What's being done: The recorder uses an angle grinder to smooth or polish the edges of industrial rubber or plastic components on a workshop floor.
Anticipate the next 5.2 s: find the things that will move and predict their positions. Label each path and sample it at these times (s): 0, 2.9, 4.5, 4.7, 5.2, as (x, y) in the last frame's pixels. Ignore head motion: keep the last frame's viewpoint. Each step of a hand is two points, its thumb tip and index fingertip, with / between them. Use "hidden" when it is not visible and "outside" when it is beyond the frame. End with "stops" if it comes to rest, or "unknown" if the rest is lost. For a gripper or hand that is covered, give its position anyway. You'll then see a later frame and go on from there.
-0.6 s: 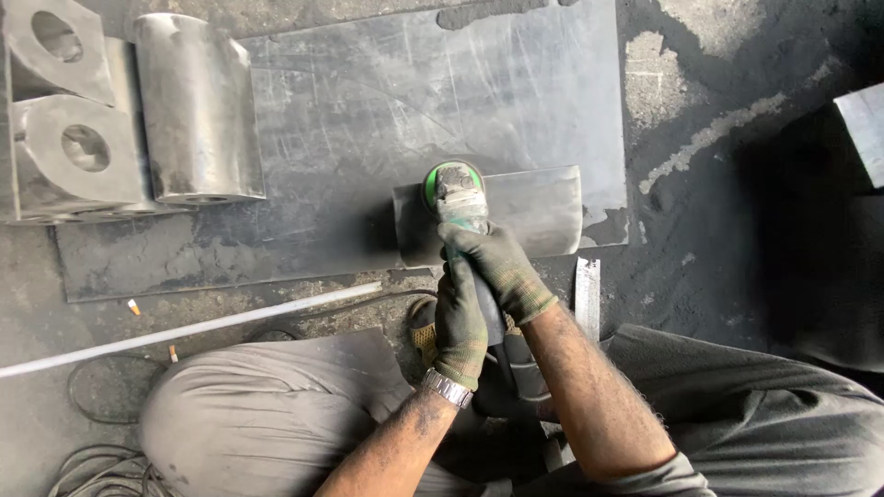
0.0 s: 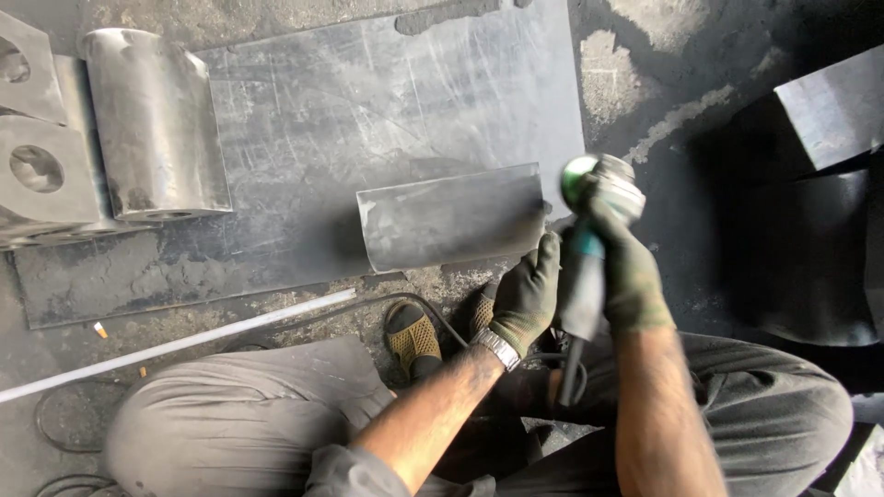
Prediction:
angle grinder with green disc: (594, 242) hidden (603, 317) (581, 337) (497, 314)
gray rounded block with bore: (450, 218) (250, 176) (234, 152) stops
left hand: (554, 239)/(550, 245) (199, 129)/(233, 140) (446, 216)/(421, 233) (558, 376)/(543, 370) (504, 371)/(507, 350)

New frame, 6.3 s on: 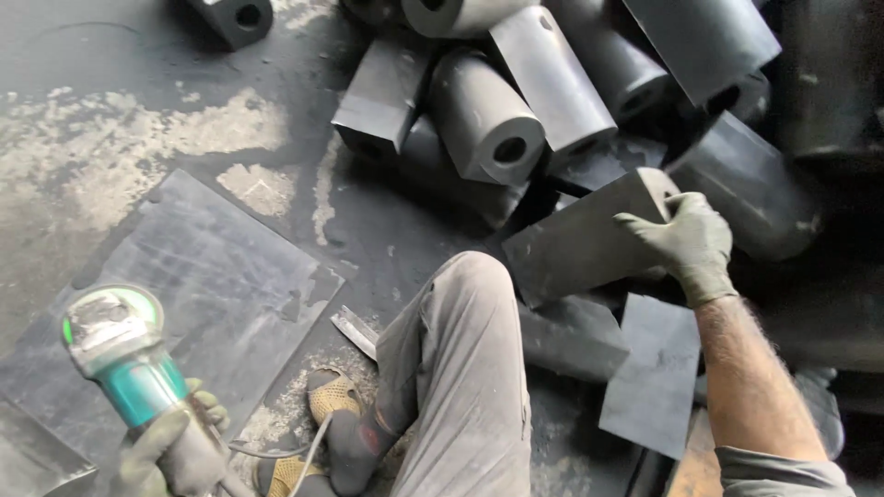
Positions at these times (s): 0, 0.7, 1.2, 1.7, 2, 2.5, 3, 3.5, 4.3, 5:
angle grinder with green disc: (141, 387) (155, 409) (72, 404) (22, 431) (26, 432) (144, 417) (331, 393) (304, 436) (336, 387) (332, 394)
dark gray D-shaped block with bore: (594, 237) (574, 205) (461, 174) (175, 294) (187, 309) (113, 350) stops
left hand: (178, 415)/(193, 384) (195, 440)/(206, 410) (129, 429)/(150, 404) (91, 440)/(108, 415) (85, 439)/(101, 406) (204, 450)/(224, 410) (352, 451)/(351, 409) (299, 453)/(323, 416) (329, 419)/(353, 400) (332, 415)/(360, 391)
right hand: (619, 222)/(677, 201) (588, 177)/(614, 167) (499, 168)/(510, 146) (276, 296)/(261, 257) (281, 312)/(254, 278) (290, 369)/(286, 341) (331, 380)/(344, 380) (311, 440)/(315, 427) (343, 387)/(350, 390) (339, 395)/(345, 399)

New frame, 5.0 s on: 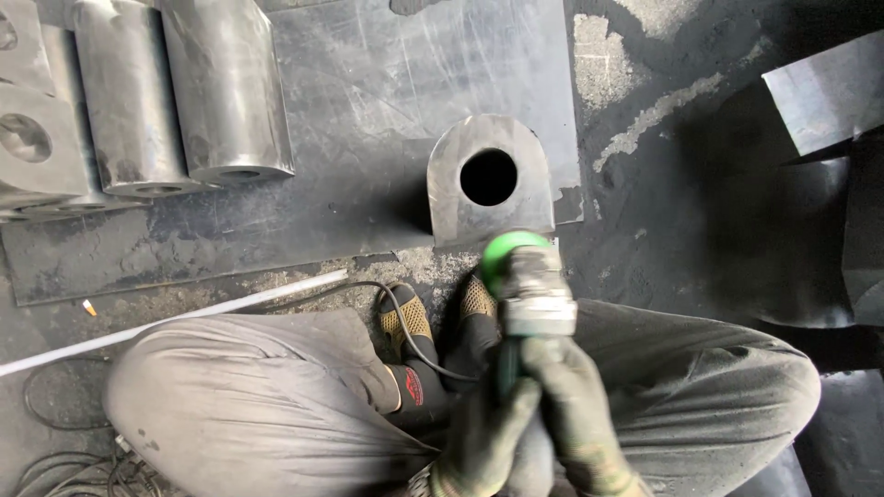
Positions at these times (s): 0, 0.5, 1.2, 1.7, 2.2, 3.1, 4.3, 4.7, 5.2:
angle grinder with green disc: (530, 345) (603, 348) (638, 373) (578, 375) (526, 358) (525, 343) (553, 329) stops
dark gray D-shaped block with bore: (489, 181) (489, 181) (497, 183) (493, 193) (482, 190) (474, 191) (486, 188) stops
left hand: (556, 384)/(558, 367) (579, 367)/(552, 383) (505, 144)/(513, 109) (481, 165)/(476, 112) (456, 154)/(472, 121) (459, 157)/(473, 129) (456, 154)/(469, 127) stops
right hand: (533, 351)/(519, 350) (625, 352)/(599, 345) (653, 394)/(627, 359) (568, 391)/(562, 367) (512, 381)/(509, 364) (515, 354)/(515, 341) (555, 323)/(543, 312) (566, 323)/(552, 304) (560, 325)/(552, 313)

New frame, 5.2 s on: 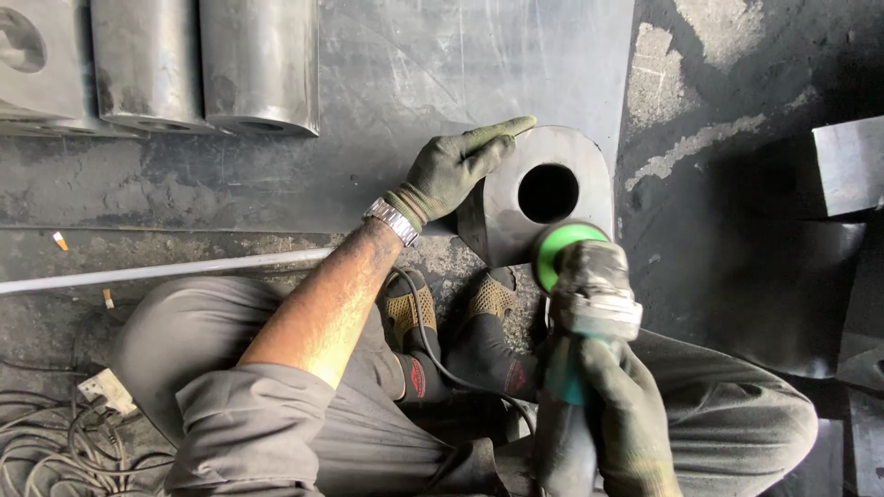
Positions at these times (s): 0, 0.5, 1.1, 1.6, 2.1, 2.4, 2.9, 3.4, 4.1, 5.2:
angle grinder with green disc: (583, 348) (578, 347) (548, 336) (596, 351) (600, 356) (577, 363) (576, 344) (594, 331) (588, 349) (632, 368)
dark gray D-shaped block with bore: (540, 195) (536, 193) (531, 193) (535, 191) (533, 190) (532, 188) (531, 188) (532, 189) (531, 190) (519, 182)
left hand: (507, 150)/(522, 126) (503, 149)/(521, 125) (501, 151)/(517, 122) (504, 144)/(521, 119) (501, 142)/(517, 117) (500, 142)/(516, 116) (500, 143)/(517, 117) (496, 144)/(512, 119) (494, 149)/(511, 123) (497, 161)/(495, 99)
right hand: (591, 345)/(577, 329) (589, 343)/(573, 330) (555, 337)/(543, 322) (598, 353)/(586, 336) (602, 363)/(595, 339) (581, 373)/(574, 351) (583, 349)/(574, 335) (602, 332)/(587, 320) (597, 349)/(579, 330) (634, 378)/(619, 360)

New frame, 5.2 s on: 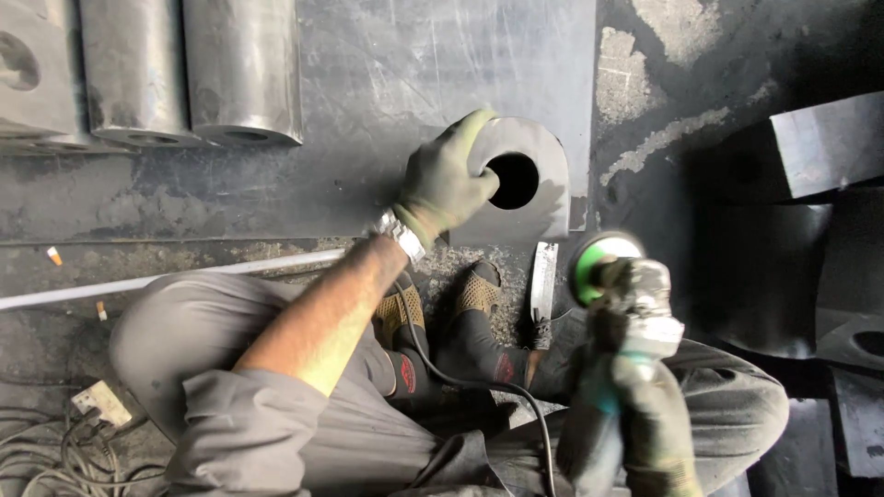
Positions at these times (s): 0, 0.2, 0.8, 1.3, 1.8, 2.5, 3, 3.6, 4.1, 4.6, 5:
angle grinder with green disc: (622, 362) (568, 373) (535, 361) (519, 361) (523, 358) (579, 333) (572, 348) (537, 370) (550, 351) (557, 342) (545, 368)
dark gray D-shaped block with bore: (507, 182) (491, 194) stops
left hand: (484, 162)/(481, 102) (485, 169)/(523, 116) (505, 147)/(514, 129) (510, 125)/(493, 142) (507, 120)/(495, 134) (503, 116)/(485, 137) (502, 118)/(486, 132) (502, 117)/(487, 132) (500, 117)/(489, 132) (503, 117)/(483, 138) (501, 118)/(489, 133)
right hand: (623, 371)/(609, 354) (560, 392)/(549, 374) (522, 372)/(514, 354) (506, 374)/(502, 344) (519, 381)/(514, 348) (571, 356)/(562, 337) (563, 375)/(554, 347) (532, 390)/(530, 360) (545, 371)/(535, 336) (547, 366)/(539, 341) (545, 388)/(534, 357)

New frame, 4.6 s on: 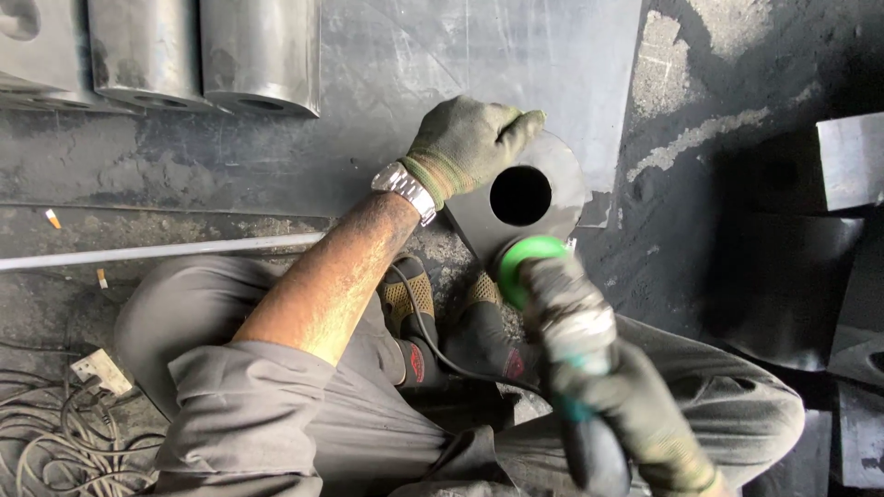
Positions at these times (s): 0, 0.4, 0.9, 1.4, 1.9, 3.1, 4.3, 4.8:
angle grinder with green disc: (577, 359) (563, 384) (540, 406) (574, 385) (588, 381) (572, 354) (653, 364) (622, 381)
left hand: (539, 122)/(513, 141) (538, 124)/(520, 137) (534, 120)/(514, 139) (542, 115)/(505, 144) (546, 120)/(506, 147) (547, 118)/(502, 150) (541, 114)/(510, 140) (491, 184)/(430, 123)
right hand: (567, 383)/(557, 355) (563, 405)/(551, 370) (533, 434)/(526, 381) (566, 397)/(556, 368) (580, 398)/(572, 362) (572, 368)/(565, 339) (659, 380)/(646, 353) (616, 393)/(613, 373)

